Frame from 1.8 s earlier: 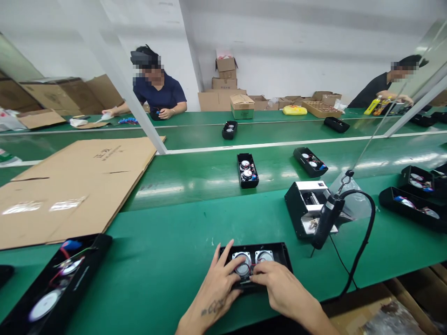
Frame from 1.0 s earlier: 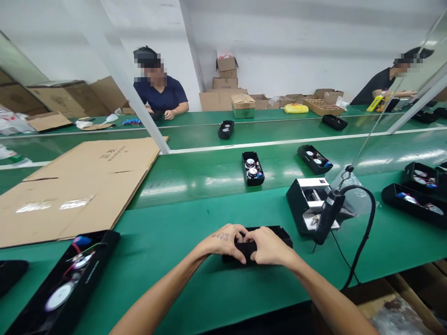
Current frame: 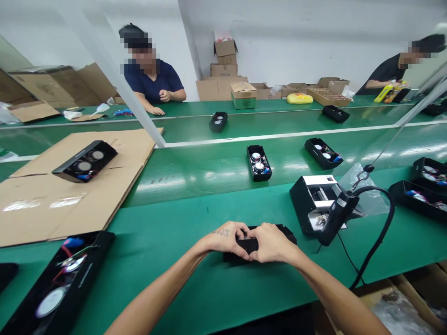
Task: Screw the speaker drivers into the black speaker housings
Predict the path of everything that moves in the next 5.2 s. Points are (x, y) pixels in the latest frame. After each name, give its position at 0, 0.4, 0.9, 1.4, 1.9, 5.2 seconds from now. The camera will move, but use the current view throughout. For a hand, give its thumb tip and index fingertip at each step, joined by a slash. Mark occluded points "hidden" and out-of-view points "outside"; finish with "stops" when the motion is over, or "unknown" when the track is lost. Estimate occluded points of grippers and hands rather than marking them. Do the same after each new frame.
black speaker housing with two drivers: (260, 244) (260, 244) (260, 245) (260, 244) (261, 260) (266, 254)
black electric screwdriver: (336, 218) (336, 218) (336, 218) (336, 218) (338, 216) (357, 266)
left hand: (249, 262)/(249, 242) (251, 262)/(238, 249) (251, 264)/(244, 247) (250, 266)/(239, 254) (250, 283)/(247, 281) (263, 277)/(258, 274)
right hand: (251, 258)/(249, 246) (252, 258)/(246, 246) (249, 264)/(251, 251) (251, 263)/(245, 250) (336, 216)/(343, 207) (317, 250)/(322, 249)

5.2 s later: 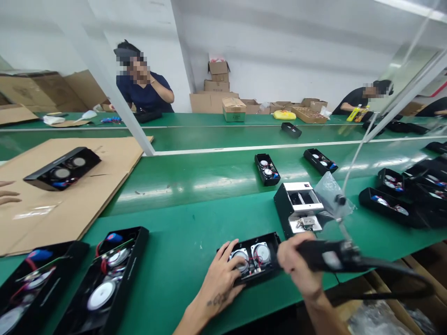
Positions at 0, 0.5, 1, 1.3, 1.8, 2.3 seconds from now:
black electric screwdriver: (318, 256) (335, 208) (332, 260) (316, 256) (329, 262) (327, 274)
left hand: (246, 284)/(241, 280) (257, 280)/(258, 269) (257, 274)/(256, 271) (257, 276)/(255, 274) (262, 278)/(260, 270) (260, 275)/(260, 277)
right hand: (287, 245)/(292, 245) (311, 206)/(319, 209) (305, 255)/(309, 251) (291, 252)/(295, 249) (302, 256)/(304, 255) (298, 268)/(301, 265)

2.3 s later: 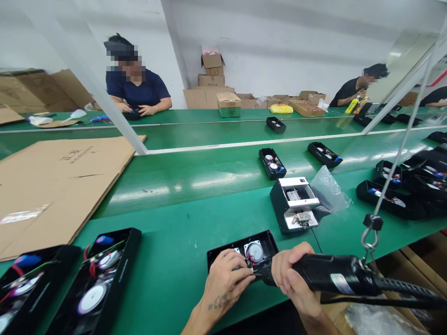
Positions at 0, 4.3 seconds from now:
black speaker housing with two drivers: (243, 259) (233, 168)
black speaker housing with two drivers: (101, 278) (200, 269)
black electric screwdriver: (320, 274) (310, 214)
left hand: (254, 273)/(254, 275) (235, 287)/(239, 257)

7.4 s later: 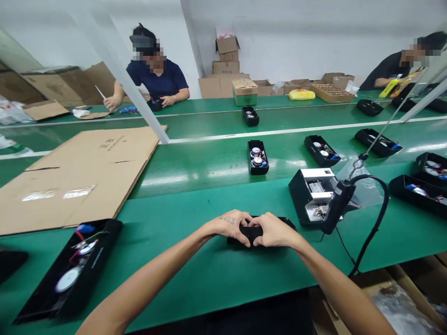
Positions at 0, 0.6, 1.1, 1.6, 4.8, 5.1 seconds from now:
black speaker housing with two drivers: (261, 232) (262, 231) (263, 231) (263, 233) (272, 239) (273, 239)
left hand: (252, 249)/(249, 236) (251, 248)/(248, 236) (254, 247)/(244, 239) (254, 254)/(244, 244) (266, 255)/(267, 252) (266, 255)/(268, 252)
right hand: (255, 245)/(248, 231) (251, 247)/(249, 232) (252, 243)/(246, 230) (251, 250)/(249, 241) unknown

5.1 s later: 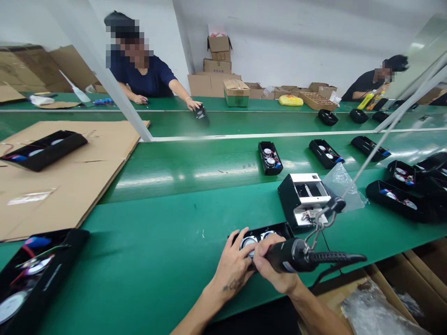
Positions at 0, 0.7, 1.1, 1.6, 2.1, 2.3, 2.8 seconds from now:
black electric screwdriver: hidden hidden (357, 203) (372, 246) (335, 254) (343, 259) (347, 271)
left hand: (254, 262)/(257, 259) (251, 268)/(248, 266) (265, 264)/(265, 259) (266, 262)/(267, 263) stops

